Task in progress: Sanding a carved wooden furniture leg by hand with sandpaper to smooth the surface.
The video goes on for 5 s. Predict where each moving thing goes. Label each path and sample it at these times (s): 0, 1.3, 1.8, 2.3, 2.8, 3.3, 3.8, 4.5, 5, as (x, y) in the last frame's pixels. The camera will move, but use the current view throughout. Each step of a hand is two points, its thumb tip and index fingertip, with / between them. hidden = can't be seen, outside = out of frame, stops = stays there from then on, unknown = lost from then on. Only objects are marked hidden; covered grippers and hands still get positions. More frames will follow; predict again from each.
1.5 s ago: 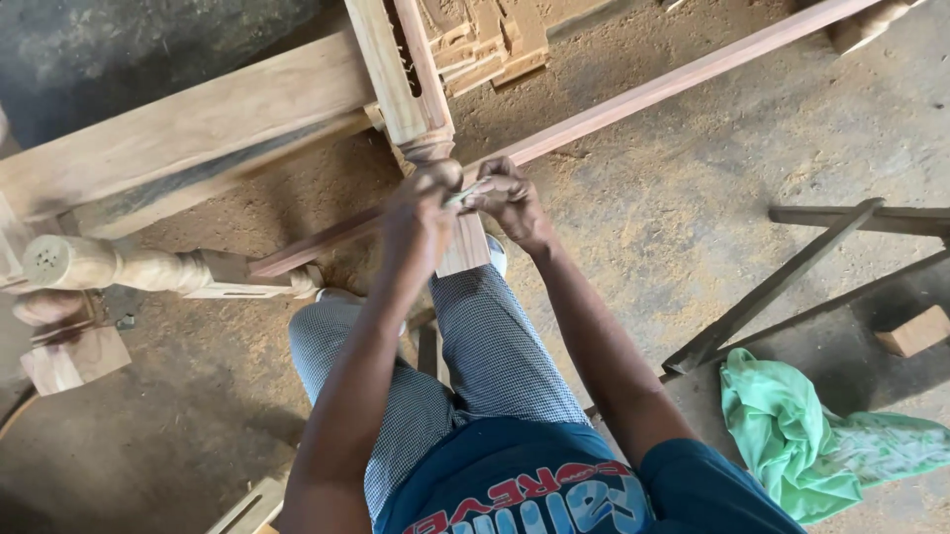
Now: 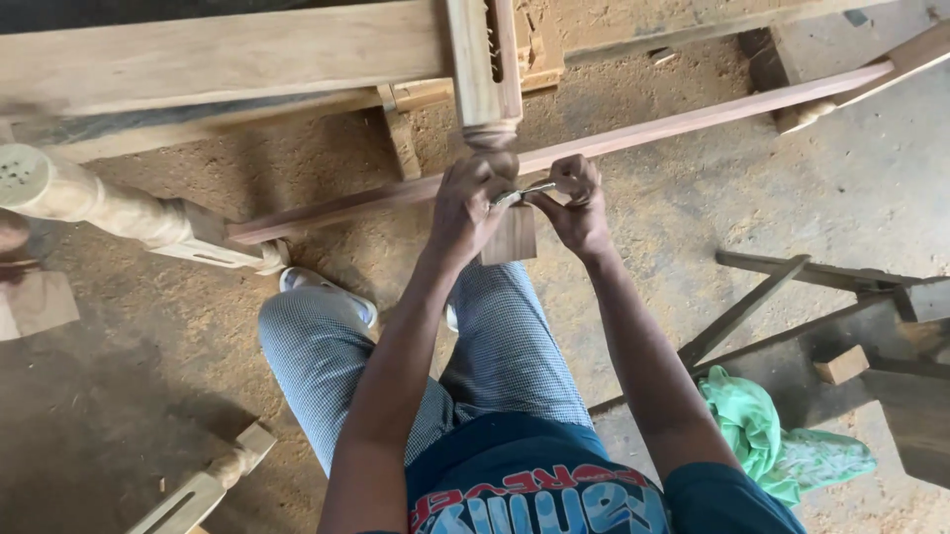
folded gray-green sandpaper: (520, 193) (481, 201) (522, 204) (517, 182) (521, 198) (534, 176) (547, 182) (550, 191) (553, 187)
left hand: (522, 195)/(516, 195) (492, 209)/(482, 204) (516, 207)/(507, 203) (512, 188)/(507, 179) (511, 194)/(514, 187) (539, 183)/(522, 187) (527, 180)/(516, 185) (536, 191)/(524, 198) (541, 187)/(525, 196)
right hand: (523, 197)/(532, 192) (506, 201)/(514, 196) (534, 204)/(540, 198) (522, 186)/(521, 178) (535, 201)/(521, 185) (540, 188)/(539, 172) (526, 189)/(533, 181) (523, 198)/(526, 193) (528, 189)/(530, 180)

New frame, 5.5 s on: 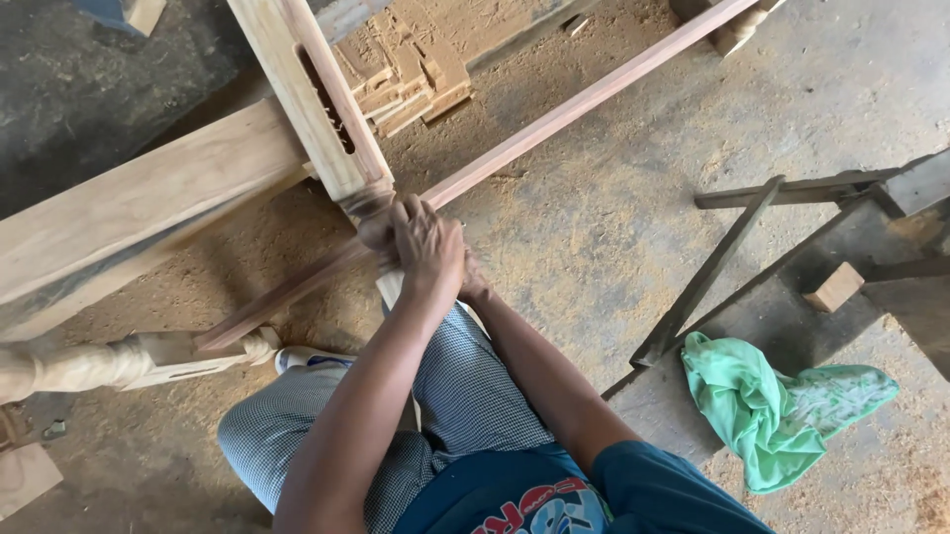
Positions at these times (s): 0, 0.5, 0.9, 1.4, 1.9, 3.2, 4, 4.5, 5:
folded gray-green sandpaper: (419, 245) (393, 255) (342, 269) (358, 273) (359, 275) (373, 277) (347, 256) (376, 252) (360, 249)
left hand: (446, 234)/(437, 242) (374, 275)/(368, 275) (362, 271)/(358, 271) (370, 270)/(365, 267) (365, 276)/(360, 278) (371, 278)/(365, 279) (358, 276)/(357, 267) (372, 273)/(362, 270) (366, 272)/(360, 263)
right hand: (423, 243)/(422, 235) (396, 259)/(393, 249) (359, 255)/(357, 249) (381, 259)/(383, 259) (391, 256)/(394, 255) (400, 260)/(404, 257) (369, 264)/(370, 249) (393, 257)/(396, 243) (381, 253)/(391, 242)

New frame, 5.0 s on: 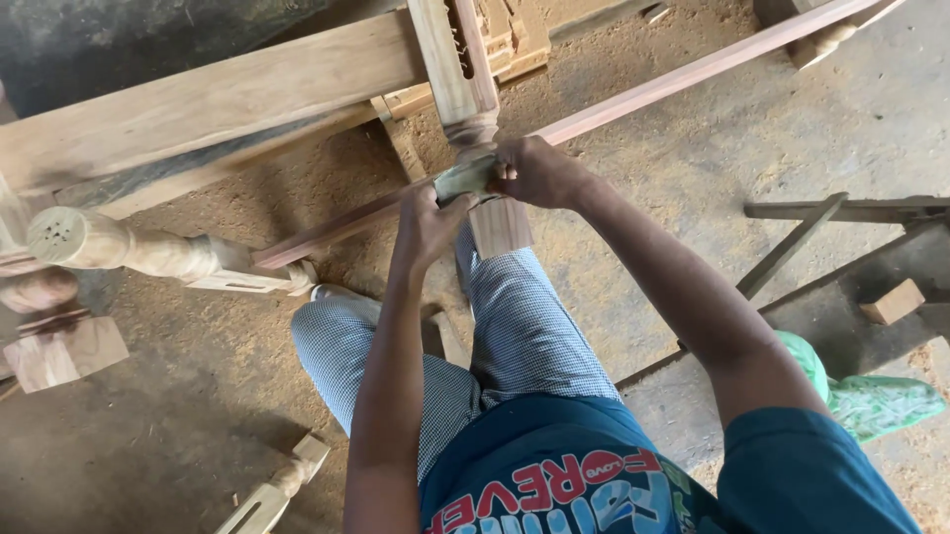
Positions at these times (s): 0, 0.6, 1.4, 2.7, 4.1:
folded gray-green sandpaper: (466, 178) (476, 168) (430, 205) (432, 189) (431, 181)
left hand: (471, 201)/(462, 193) (480, 194)/(463, 195) (445, 225)/(438, 206) (455, 207)/(459, 190) (457, 203)/(443, 189)
right hand: (485, 187)/(495, 178) (487, 189)/(503, 179) (462, 204)/(461, 202) (452, 185)/(450, 188) (460, 190)/(451, 184)

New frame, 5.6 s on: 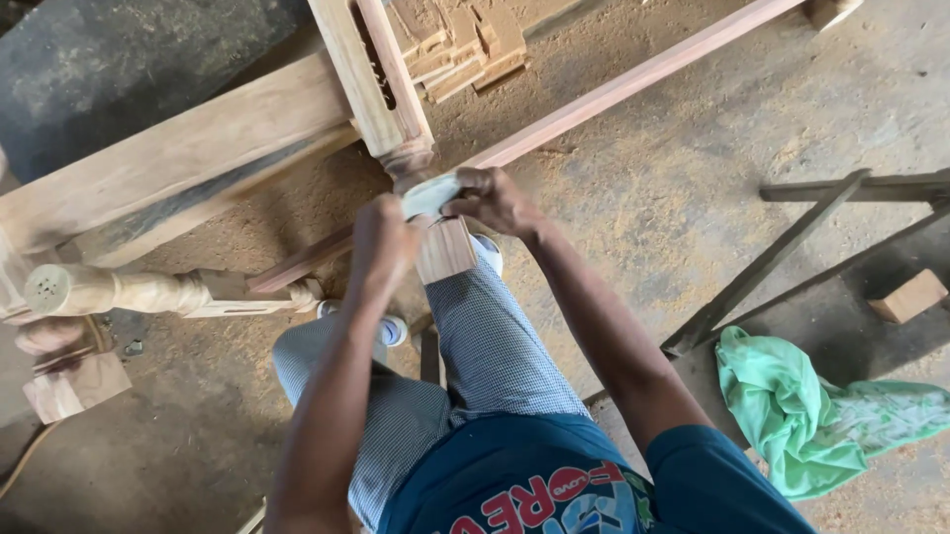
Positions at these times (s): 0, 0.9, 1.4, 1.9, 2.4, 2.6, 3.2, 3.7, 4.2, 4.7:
folded gray-green sandpaper: (430, 194) (447, 182) (447, 184) (440, 189) (426, 205) (308, 254) (312, 274) (327, 261) (341, 248) (395, 218)
left hand: (435, 220)/(415, 208) (441, 207)/(428, 199) (440, 202)/(428, 195) (437, 208)/(426, 201) (409, 225)/(404, 220) (324, 270)/(305, 265) (319, 277)/(318, 294) (330, 269)/(323, 262) (328, 269)/(339, 232) (367, 229)/(390, 222)
right hand: (446, 212)/(446, 199) (448, 203)/(449, 189) (447, 206)/(449, 191) (442, 210)/(443, 195) (458, 214)/(455, 191) (477, 207)/(480, 177) (404, 252)/(405, 225) (403, 259)/(408, 236) (411, 235)/(407, 224) (405, 228)/(398, 213)

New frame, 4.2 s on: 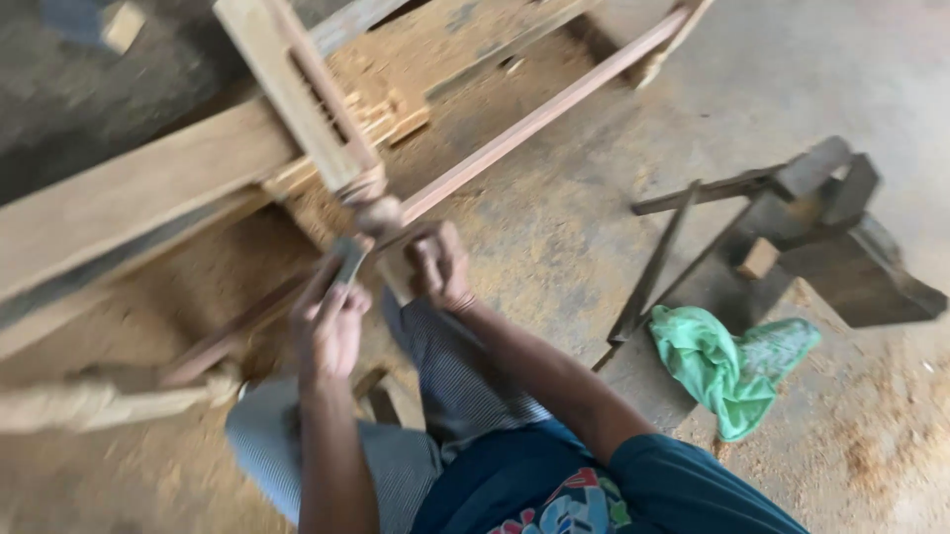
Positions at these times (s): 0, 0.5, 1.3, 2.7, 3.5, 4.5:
folded gray-green sandpaper: (347, 264) (400, 228) (399, 220) (425, 252) (441, 229) (444, 227)
left hand: (341, 284)/(338, 250) (380, 238)/(389, 236) (404, 230)/(385, 195) (408, 266)/(420, 242) (426, 238)/(423, 235) (426, 242)/(423, 237)
right hand: (419, 243)/(410, 234) (410, 237)/(402, 223) (452, 233)/(445, 208) (455, 232)/(441, 225) (457, 239)/(449, 225) (451, 241)/(445, 221)

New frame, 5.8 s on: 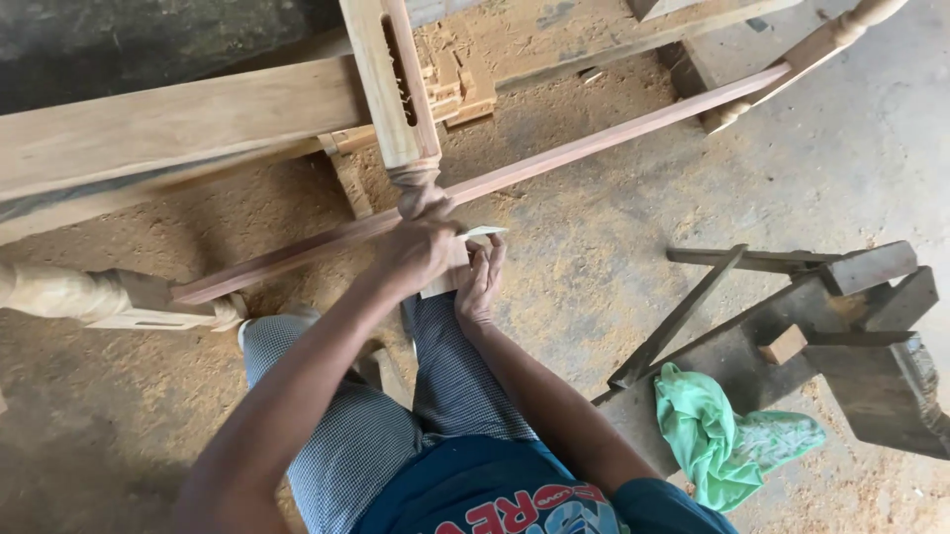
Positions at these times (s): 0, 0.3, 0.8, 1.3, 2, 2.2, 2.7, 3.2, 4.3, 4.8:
folded gray-green sandpaper: (477, 233) (487, 225) (472, 234) (477, 221) (465, 236) (454, 234) (421, 221) (443, 221) (426, 245) (438, 242)
left hand: (458, 231)/(457, 234) (462, 237)/(454, 230) (448, 229)/(462, 220) (448, 220)/(460, 217) (444, 234)/(455, 228) (442, 231)/(451, 226) (417, 234)/(419, 226) (333, 227)/(347, 204) (329, 225)/(335, 209) (328, 227)/(335, 213)
right hand: (482, 249)/(486, 224) (484, 242)/(483, 220) (482, 237)/(491, 204) (489, 237)/(490, 207) (488, 241)/(476, 215) (493, 234)/(490, 206) (445, 235)/(434, 208) (461, 229)/(443, 220) (425, 245)/(410, 246) (442, 245)/(431, 243)

